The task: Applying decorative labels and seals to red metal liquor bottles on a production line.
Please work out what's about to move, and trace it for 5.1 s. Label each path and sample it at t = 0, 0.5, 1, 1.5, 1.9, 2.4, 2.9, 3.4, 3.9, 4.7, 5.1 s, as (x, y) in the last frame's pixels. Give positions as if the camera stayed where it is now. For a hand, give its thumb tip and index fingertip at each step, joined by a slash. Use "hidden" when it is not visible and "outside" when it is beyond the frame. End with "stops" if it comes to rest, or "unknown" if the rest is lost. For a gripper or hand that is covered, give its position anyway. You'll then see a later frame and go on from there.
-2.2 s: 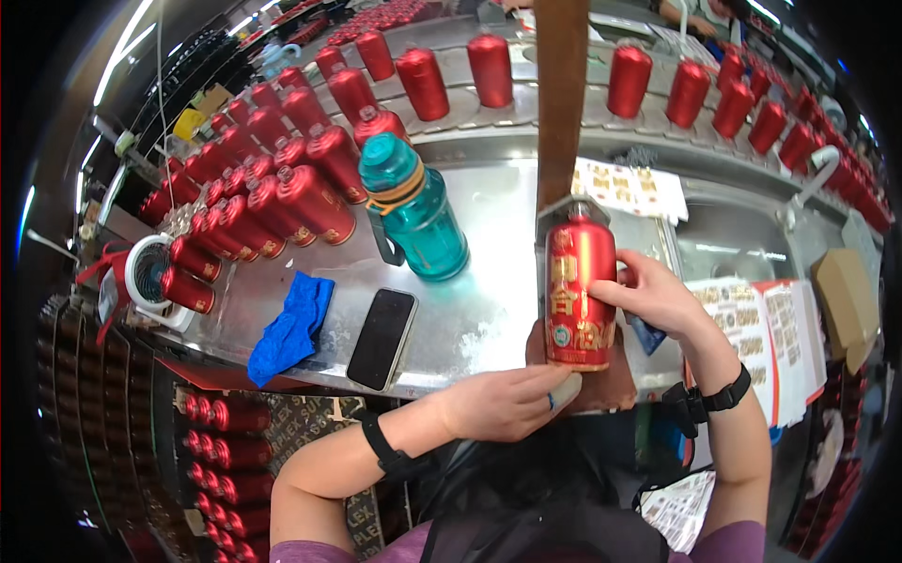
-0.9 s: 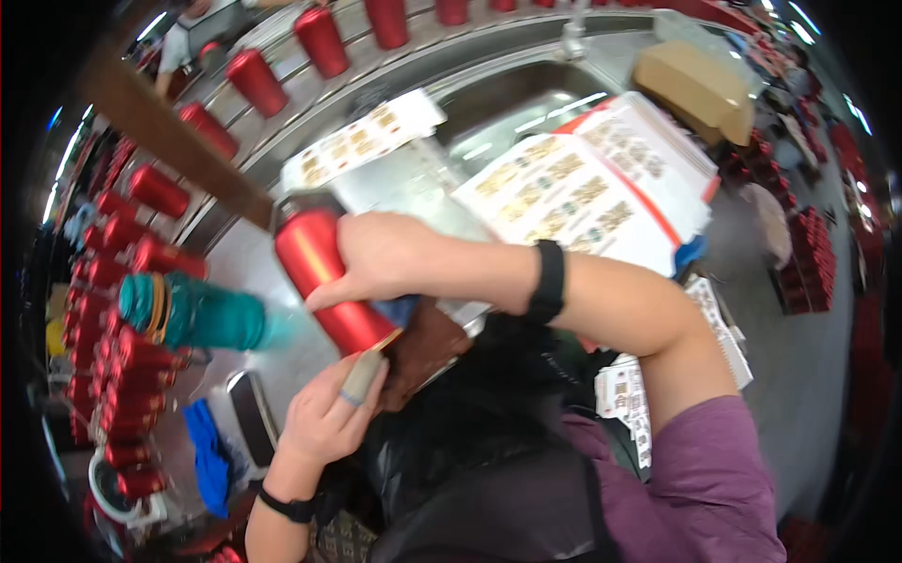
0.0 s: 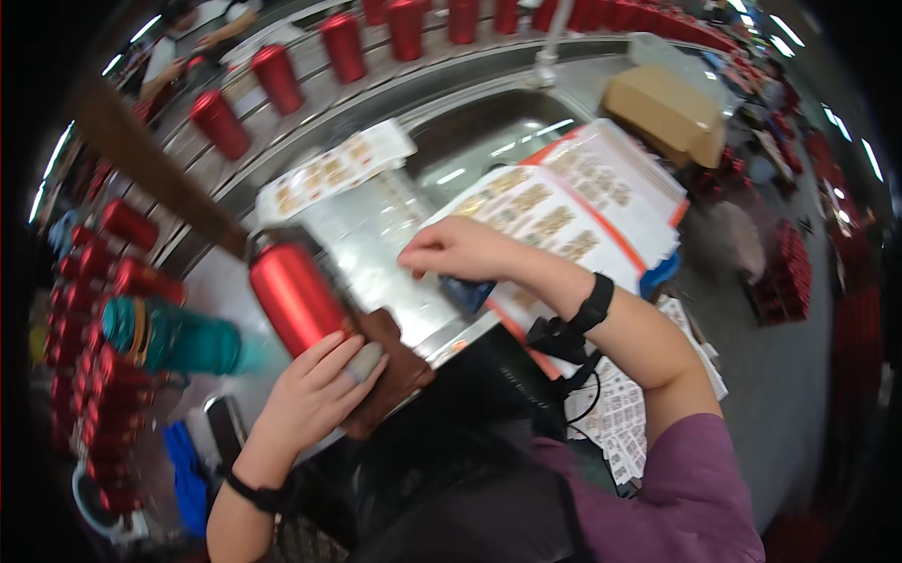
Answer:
red metal liquor bottle: (299, 298) (308, 312) (310, 310) (308, 313) (309, 313) (307, 312) (307, 313) (302, 314) (310, 313) (294, 307) (315, 321)
dark blue squeegee card: (467, 293) (388, 285) (384, 291) (377, 294) (378, 292) (377, 298) (377, 304) (363, 330) (367, 311) (604, 180) (589, 151)
left hand: (348, 393)/(380, 356) (329, 415)/(340, 397) (329, 418)/(345, 400) (328, 429)/(344, 404) (330, 426)/(345, 402) (331, 425)/(345, 398) (331, 426)/(344, 398) (328, 428)/(341, 400) (331, 427)/(347, 405) (376, 393)/(384, 361) (377, 419)/(273, 337)
right hand: (404, 263)/(410, 267) (323, 290)/(317, 279) (313, 310)/(323, 298) (309, 310)/(310, 304) (300, 312)/(317, 306) (302, 316)/(311, 301) (302, 326)/(310, 294) (290, 348)/(323, 282) (299, 333)/(303, 271) (565, 167)/(557, 147) (553, 158)/(557, 152)

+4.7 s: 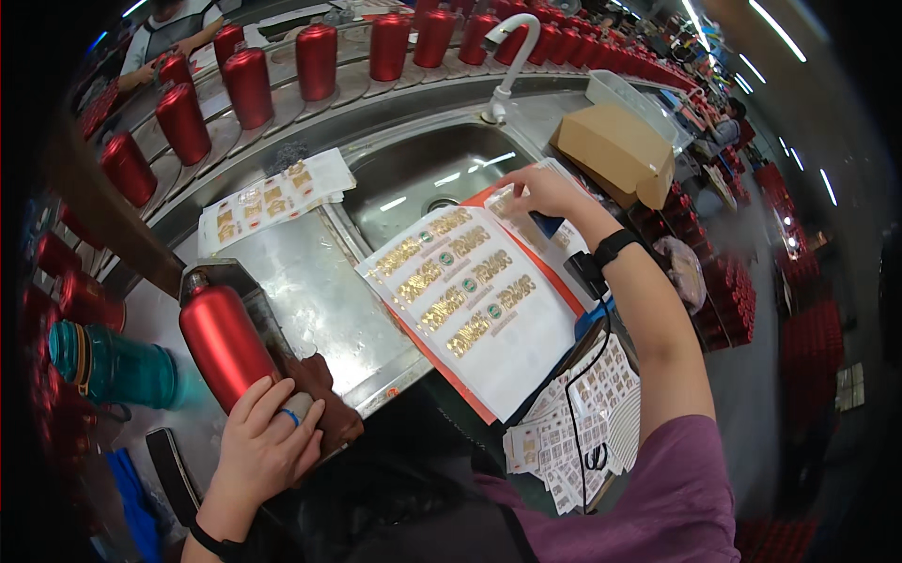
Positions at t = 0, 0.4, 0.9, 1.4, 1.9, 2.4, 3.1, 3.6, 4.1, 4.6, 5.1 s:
red metal liquor bottle: (228, 345) (255, 360) (264, 352) (266, 349) (273, 347) (269, 349) (265, 350) (265, 352) (267, 351) stops
dark blue squeegee card: (547, 222) (534, 191) (302, 369) (296, 364) (324, 365) (321, 366) (307, 377) (302, 397) (300, 394) (301, 394) (266, 262)
gold square seal decal: (505, 205) (492, 190) (211, 394) (218, 349) (236, 347) (234, 347) (226, 350) stops
left hand: (310, 436)/(317, 405) (313, 461)/(209, 374) (307, 437)/(197, 348) (259, 357)/(206, 313) (232, 325)/(215, 302) (224, 327)/(214, 299) (240, 358)/(216, 312) (242, 361)/(215, 311) unknown
right hand: (508, 208)/(501, 187) (497, 197)/(501, 191) (261, 375)/(259, 361) (243, 338)/(249, 316) (252, 342)/(263, 276) (248, 341)/(259, 278) (298, 374)/(290, 337) (295, 399)/(290, 367) (294, 398)/(288, 365) (294, 398)/(289, 366) (251, 272)/(251, 254)

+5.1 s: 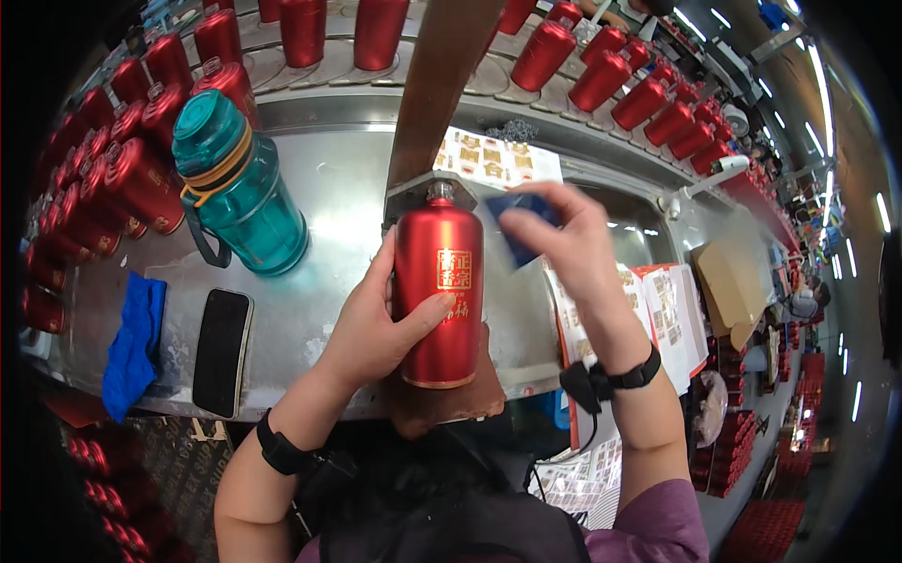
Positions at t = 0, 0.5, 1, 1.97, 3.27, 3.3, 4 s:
red metal liquor bottle: (440, 293) (434, 293) (436, 272) (80, 324) (55, 265) (43, 280) (43, 280)
teal water bottle: (242, 190) (242, 190) (242, 190) (242, 190) (259, 189) (261, 187) (364, 413)
dark blue squeegee card: (521, 225) hidden hidden (631, 215) (320, 224) (324, 220) hidden
left hand: (445, 299)/(409, 226) (379, 219)/(407, 213) (444, 180)/(460, 207) unknown
right hand: (505, 224)/(503, 207) (491, 242)/(480, 226) (458, 327)/(432, 312) (636, 204)/(629, 163) (241, 215)/(269, 106) (242, 207)/(271, 106) outside/(201, 316)

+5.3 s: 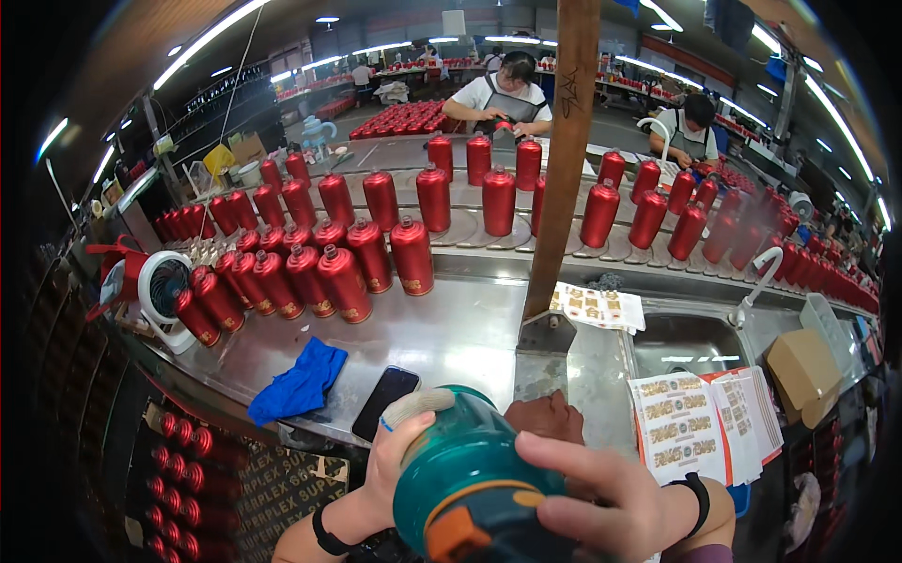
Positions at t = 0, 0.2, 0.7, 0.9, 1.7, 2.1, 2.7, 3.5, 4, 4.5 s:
teal water bottle: (465, 479) (469, 467) (491, 428) (491, 414) (477, 401) (481, 399) (473, 405) (484, 399) (493, 410) (499, 495)
left hand: (464, 476)/(435, 414) (467, 469)/(424, 401) (439, 399)/(424, 323) (406, 377)/(432, 277) (347, 361)/(395, 226) (327, 365)/(386, 207) (312, 373)/(376, 187) (332, 366)/(374, 175) (377, 375)/(405, 231) (488, 495)/(471, 425)
right hand: (531, 526)/(526, 472) outside/(518, 540) outside (588, 562)/outside outside outside unknown

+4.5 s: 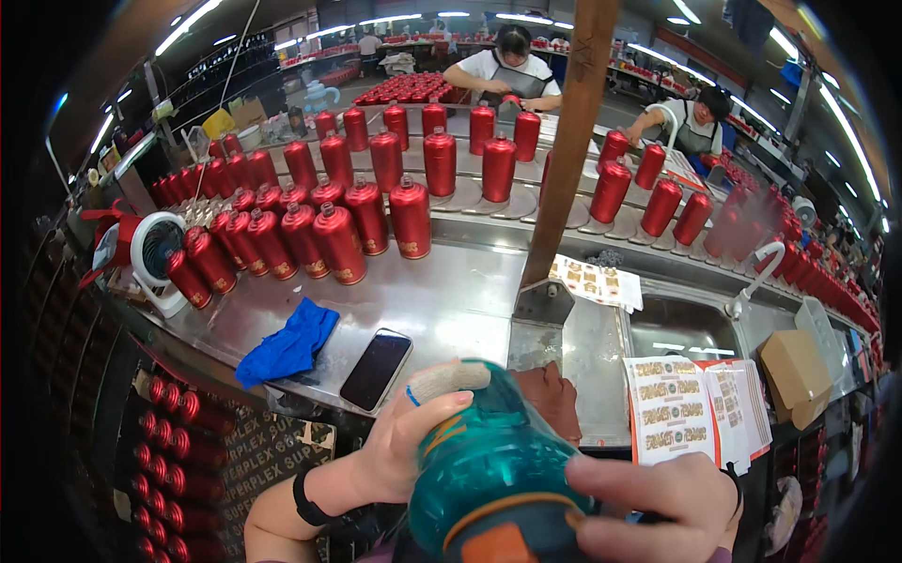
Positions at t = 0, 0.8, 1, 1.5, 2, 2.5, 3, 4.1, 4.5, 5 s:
teal water bottle: (489, 464) (537, 447) (576, 445) (505, 399) (527, 401) (549, 403) (572, 405) (709, 398) (772, 347) (777, 372)
dark blue squeegee card: hidden hidden hidden hidden hidden hidden (737, 448) (771, 408) (781, 394) hidden
left hand: (478, 463)/(465, 387) (514, 484)/(532, 413) (557, 489)/(580, 420) (497, 478)/(529, 437) (428, 471)/(428, 443) (514, 482)/(521, 434) (571, 497)/(612, 445) (667, 456)/(684, 365) (624, 395)/(622, 312) (446, 331)/(442, 285)
right hand: (587, 546)/(571, 515) (623, 468)/(606, 380) (618, 506)/(655, 379) (765, 379)/(774, 357) (784, 387)/(784, 368) (794, 389)/(796, 373) (711, 443)/(722, 357) (730, 439)/(748, 356) (781, 352)/(789, 329) (785, 348)/(799, 350)

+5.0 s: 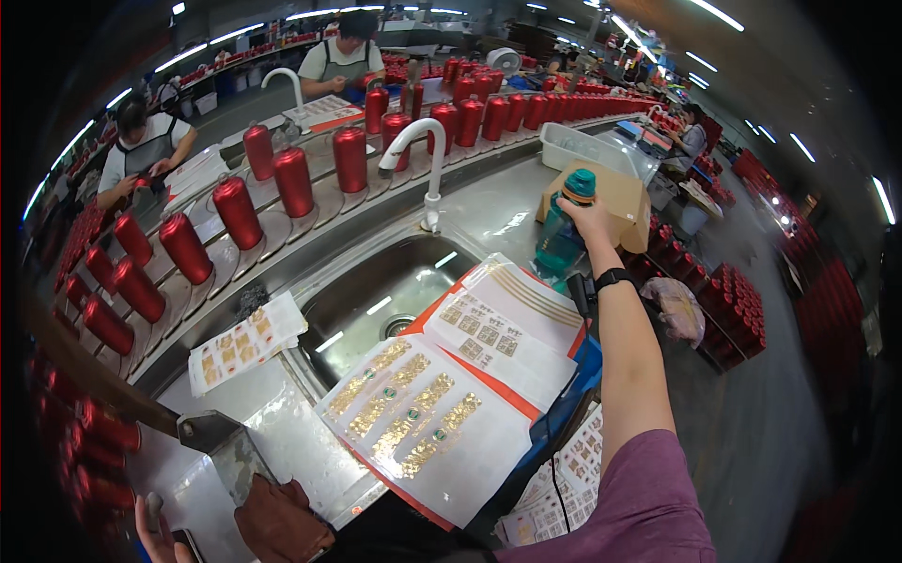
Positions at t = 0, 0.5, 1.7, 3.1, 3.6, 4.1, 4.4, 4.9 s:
red metal liquor bottle: hidden hidden (204, 240) (258, 496) (254, 487) stops
teal water bottle: (565, 228) (570, 230) (527, 243) stops
dark blue squeegee card: hidden hidden (223, 245) (303, 483) (305, 467) (325, 327) (340, 310) (353, 289)
gold character label decal: hidden (267, 324) (267, 324) (267, 324) (267, 324) (285, 312) (296, 302) (324, 280)
left hand: (179, 539)/(143, 499) (217, 548)/(179, 506) outside/(188, 549) (244, 506)/(242, 470) (234, 499)/(229, 461) (317, 549)/(221, 489) stops
right hand: (558, 199)/(578, 189) (572, 197)/(590, 178) (191, 228)/(204, 191) (240, 471)/(245, 442) (243, 452)/(250, 429) (296, 321)/(317, 301) (308, 306)/(339, 297) (338, 274)/(346, 275)

